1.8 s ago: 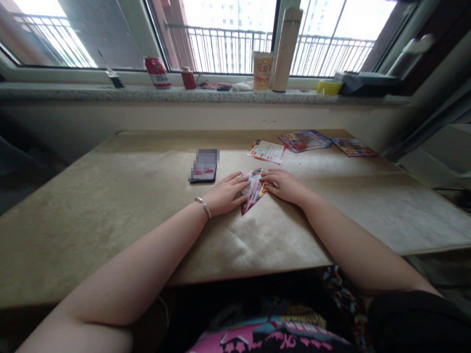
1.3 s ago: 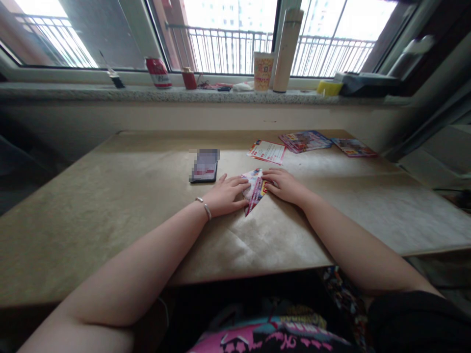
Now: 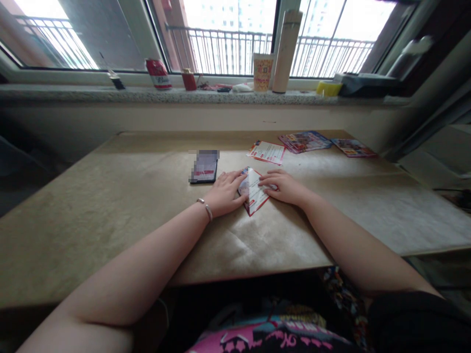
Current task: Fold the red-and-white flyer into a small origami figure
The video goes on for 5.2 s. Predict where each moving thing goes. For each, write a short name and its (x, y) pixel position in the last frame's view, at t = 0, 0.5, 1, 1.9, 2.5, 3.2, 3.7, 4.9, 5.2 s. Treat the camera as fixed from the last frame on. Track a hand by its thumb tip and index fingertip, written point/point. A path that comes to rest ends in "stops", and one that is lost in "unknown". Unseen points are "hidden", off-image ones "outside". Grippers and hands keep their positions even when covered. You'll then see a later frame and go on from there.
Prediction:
red-and-white flyer: (253, 191) (254, 192) (255, 190) (256, 188) (254, 188) (254, 181) (255, 177) (254, 179) (255, 175)
left hand: (247, 196)/(246, 176) (242, 183)/(243, 168) (244, 186)/(245, 186) (247, 198)/(248, 187) (230, 192)/(231, 191) (232, 192)/(231, 193) (234, 185)/(234, 176) (237, 183)/(242, 169) (235, 182)/(240, 182)
right hand: (265, 191)/(258, 187) (265, 190)/(259, 187) (265, 191)/(261, 184) (266, 206)/(262, 181) (278, 189)/(274, 188) (284, 188)/(279, 190) (272, 181)/(281, 186) (272, 184)/(276, 186) (274, 185)/(277, 187)

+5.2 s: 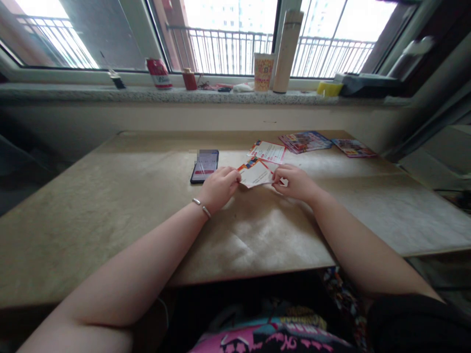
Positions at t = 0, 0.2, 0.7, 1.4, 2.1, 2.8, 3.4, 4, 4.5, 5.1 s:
left hand: (236, 182)/(240, 182) (237, 186)/(240, 188) (249, 206)/(252, 191) (246, 207)/(250, 198) (248, 208)/(251, 197) (243, 193)/(239, 197) (243, 187)/(239, 190) (239, 184)/(237, 188) (244, 191)/(248, 188) (250, 199)/(250, 186)
right hand: (274, 185)/(278, 187) (273, 189)/(275, 190) (271, 193)/(272, 192) (272, 192)/(272, 192) (273, 190)/(271, 191) (274, 193)/(270, 196) (272, 193)/(269, 194) (267, 194)/(259, 193) (266, 191)/(260, 190) (266, 187)/(259, 187)

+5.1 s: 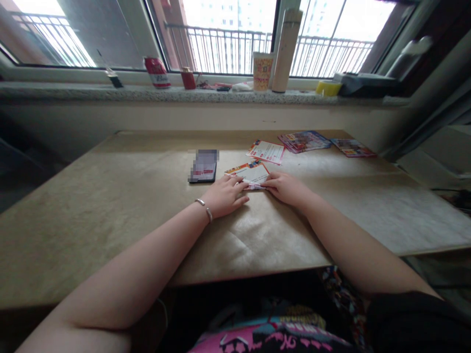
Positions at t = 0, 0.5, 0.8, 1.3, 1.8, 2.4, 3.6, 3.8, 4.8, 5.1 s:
right hand: (265, 187)/(258, 187) (266, 187)/(260, 187) (269, 188)/(265, 188) (270, 188)/(265, 189) (270, 188)/(265, 189) (279, 189)/(273, 191) (294, 188)/(285, 192) (288, 179)/(280, 182) (269, 192)/(261, 194) (269, 192)/(261, 194)

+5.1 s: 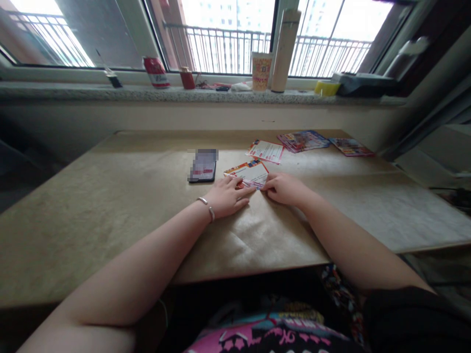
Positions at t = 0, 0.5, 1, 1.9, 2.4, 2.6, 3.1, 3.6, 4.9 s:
left hand: (249, 200)/(254, 188) (240, 196)/(243, 194) (232, 193)/(229, 194) (242, 188)/(239, 191) (248, 188)/(246, 190) (247, 188)/(246, 188) (249, 190)/(246, 192) (247, 189)/(244, 190) (247, 187)/(245, 188)
right hand: (268, 192)/(261, 193) (268, 191)/(260, 193) (267, 191)/(261, 193) (261, 189)/(258, 189) (260, 189)/(258, 189) (259, 187)/(257, 188) (261, 191)/(260, 191) (273, 188)/(272, 188) (267, 184)/(267, 184)

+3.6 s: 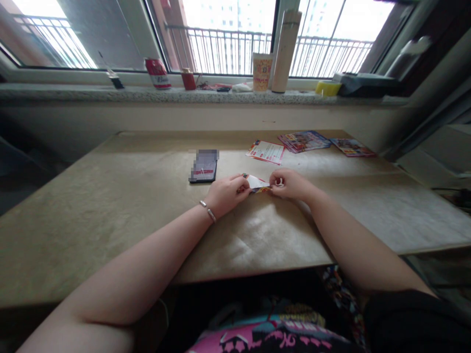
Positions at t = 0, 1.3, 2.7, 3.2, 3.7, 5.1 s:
red-and-white flyer: (257, 183) (256, 180) (257, 180) (256, 180) (259, 172) (255, 183)
left hand: (248, 189)/(245, 191) (248, 187)/(245, 188) (253, 193)/(244, 192) (249, 191)/(238, 190) (242, 185)/(247, 170) (241, 191)/(248, 182)
right hand: (274, 188)/(273, 189) (267, 184)/(268, 184) (272, 187)/(269, 189) (270, 187)/(267, 188) (272, 177)/(270, 177) (264, 200)/(261, 191)

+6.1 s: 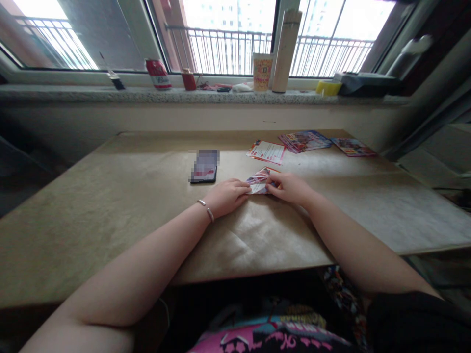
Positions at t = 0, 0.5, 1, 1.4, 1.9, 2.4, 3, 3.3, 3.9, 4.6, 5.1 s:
right hand: (267, 187)/(268, 190) (270, 180)/(272, 184) (275, 180)/(274, 181) (263, 185)/(266, 187) (265, 185)/(268, 185) (265, 185)/(268, 185) (265, 185)/(269, 184) (260, 187)/(265, 185) (264, 185)/(266, 186) stops

